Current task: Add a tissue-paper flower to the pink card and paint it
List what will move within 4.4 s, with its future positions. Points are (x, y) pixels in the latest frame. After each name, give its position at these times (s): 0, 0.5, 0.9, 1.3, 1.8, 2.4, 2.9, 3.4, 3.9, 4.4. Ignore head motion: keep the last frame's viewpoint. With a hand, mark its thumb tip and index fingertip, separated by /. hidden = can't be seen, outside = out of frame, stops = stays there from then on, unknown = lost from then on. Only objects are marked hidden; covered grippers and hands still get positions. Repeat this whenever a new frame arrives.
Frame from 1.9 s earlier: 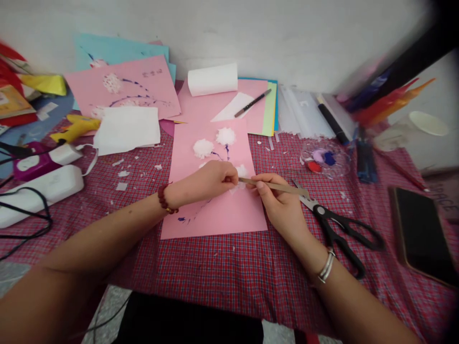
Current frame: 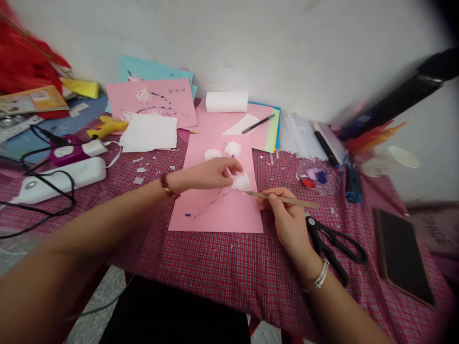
flat wooden sculpting tool: (283, 200) (279, 200) (277, 201) (274, 201) (281, 195) (279, 201) (272, 201) (257, 222) (287, 198) (274, 204)
left hand: (227, 179)/(237, 174) (112, 182)/(118, 186) (129, 180)/(133, 184) (200, 180)/(197, 186) (232, 191)/(224, 199) (232, 189)/(228, 192) (234, 188)/(229, 192) (214, 221)/(221, 215) (211, 217)/(221, 215) (226, 196)/(222, 202)

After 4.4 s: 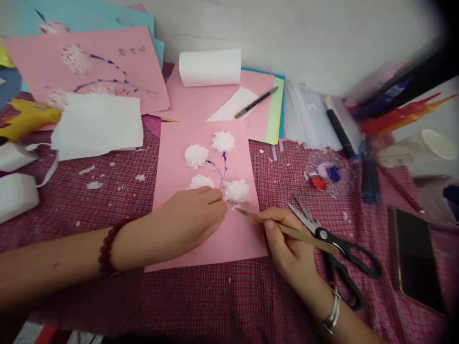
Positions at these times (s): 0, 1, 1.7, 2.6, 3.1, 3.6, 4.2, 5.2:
flat wooden sculpting tool: (285, 230) (273, 239) (297, 231) (289, 229) (284, 228) (271, 241) (303, 224) (303, 225)
left hand: (219, 217)/(215, 224) (231, 200)/(227, 204) (226, 206)/(233, 204) (233, 203)/(231, 206) (230, 203)/(229, 206) (228, 220)/(223, 221) (225, 222)/(219, 224) (196, 232)/(220, 233)
right hand: (266, 221)/(257, 223) (258, 226)/(247, 225) (273, 220)/(264, 220) (267, 220)/(259, 222) (265, 219)/(256, 220) (257, 226)/(245, 226) (285, 213)/(276, 216) (279, 219)/(270, 217)

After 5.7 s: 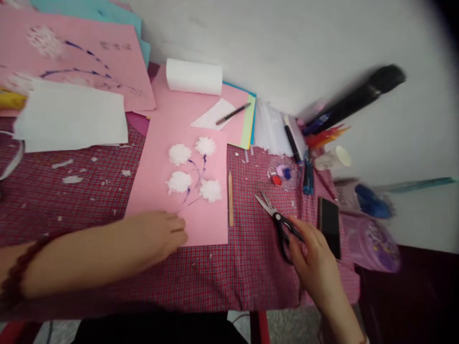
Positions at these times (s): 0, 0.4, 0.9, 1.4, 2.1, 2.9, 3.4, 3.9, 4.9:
black-handled scissors: (283, 225) (285, 225) (260, 233) (243, 222) (242, 222) (266, 230) (261, 196) (250, 164) (250, 162)
left hand: (173, 233)/(182, 242) (200, 178)/(203, 181) (198, 183)/(197, 188) unknown
right hand: (289, 237)/(285, 218) (291, 245)/(292, 226) (259, 248)/(260, 224) (244, 237)/(243, 214) (242, 235)/(241, 213) (259, 243)/(258, 225) (269, 207)/(253, 186) (256, 166)/(243, 165) unknown

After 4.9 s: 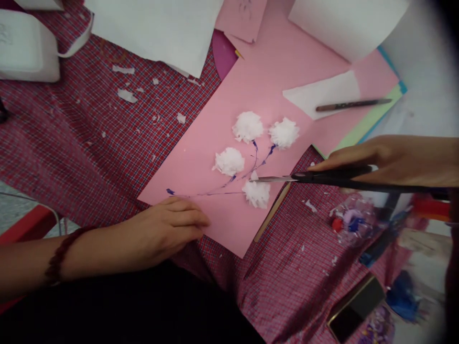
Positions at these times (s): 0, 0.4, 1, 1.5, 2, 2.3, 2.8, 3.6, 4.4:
black-handled scissors: (323, 181) (322, 178) (324, 180) (321, 178) (339, 239) (294, 268) (265, 266) (262, 260) (258, 262)
left hand: (191, 235)/(205, 239) (191, 235)/(204, 240) (189, 234)/(204, 242) (191, 234)/(207, 240) (192, 227)/(202, 230) (198, 196)/(204, 193) unknown

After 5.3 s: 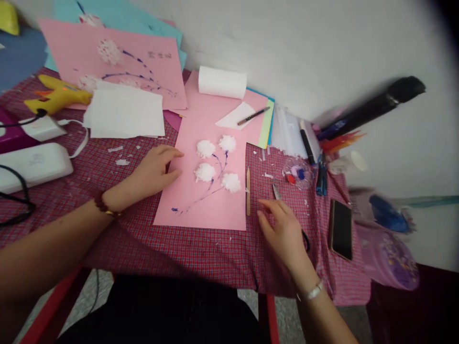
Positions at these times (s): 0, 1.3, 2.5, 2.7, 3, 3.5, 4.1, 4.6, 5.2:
pink card with four white tissue flowers: (208, 174) (208, 174) (215, 168) (214, 158) (216, 153) (210, 137) (222, 162) (227, 162) (228, 160)
left hand: (180, 169)/(184, 158) (181, 171)/(186, 168) (185, 169)/(190, 164) (178, 161)/(184, 154) (178, 162)/(183, 154) (174, 154)/(177, 148) (172, 156)/(177, 141) (194, 171)/(196, 173) (185, 167)/(186, 171)
right hand: (263, 212)/(257, 203) (250, 194)/(247, 187) (255, 194)/(249, 183) (256, 191)/(252, 181) (254, 189)/(250, 181) (253, 188)/(253, 186) (257, 171)/(253, 165) stops

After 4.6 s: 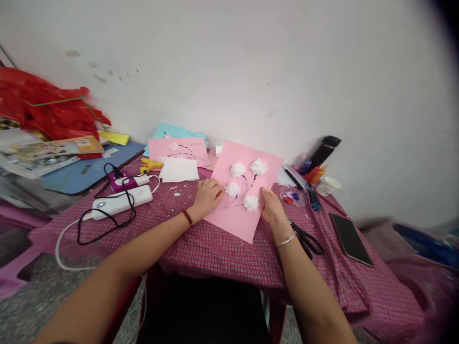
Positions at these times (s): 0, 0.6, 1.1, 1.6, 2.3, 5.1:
left hand: (222, 192)/(222, 194) (216, 192)/(216, 194) (212, 179)/(212, 186) (212, 183)/(208, 192) (204, 178)/(206, 189) unknown
right hand: (260, 188)/(259, 186) (260, 188)/(258, 186) (264, 188)/(262, 187) (264, 189)/(259, 190) (264, 193)/(261, 193) (230, 180)/(229, 182)

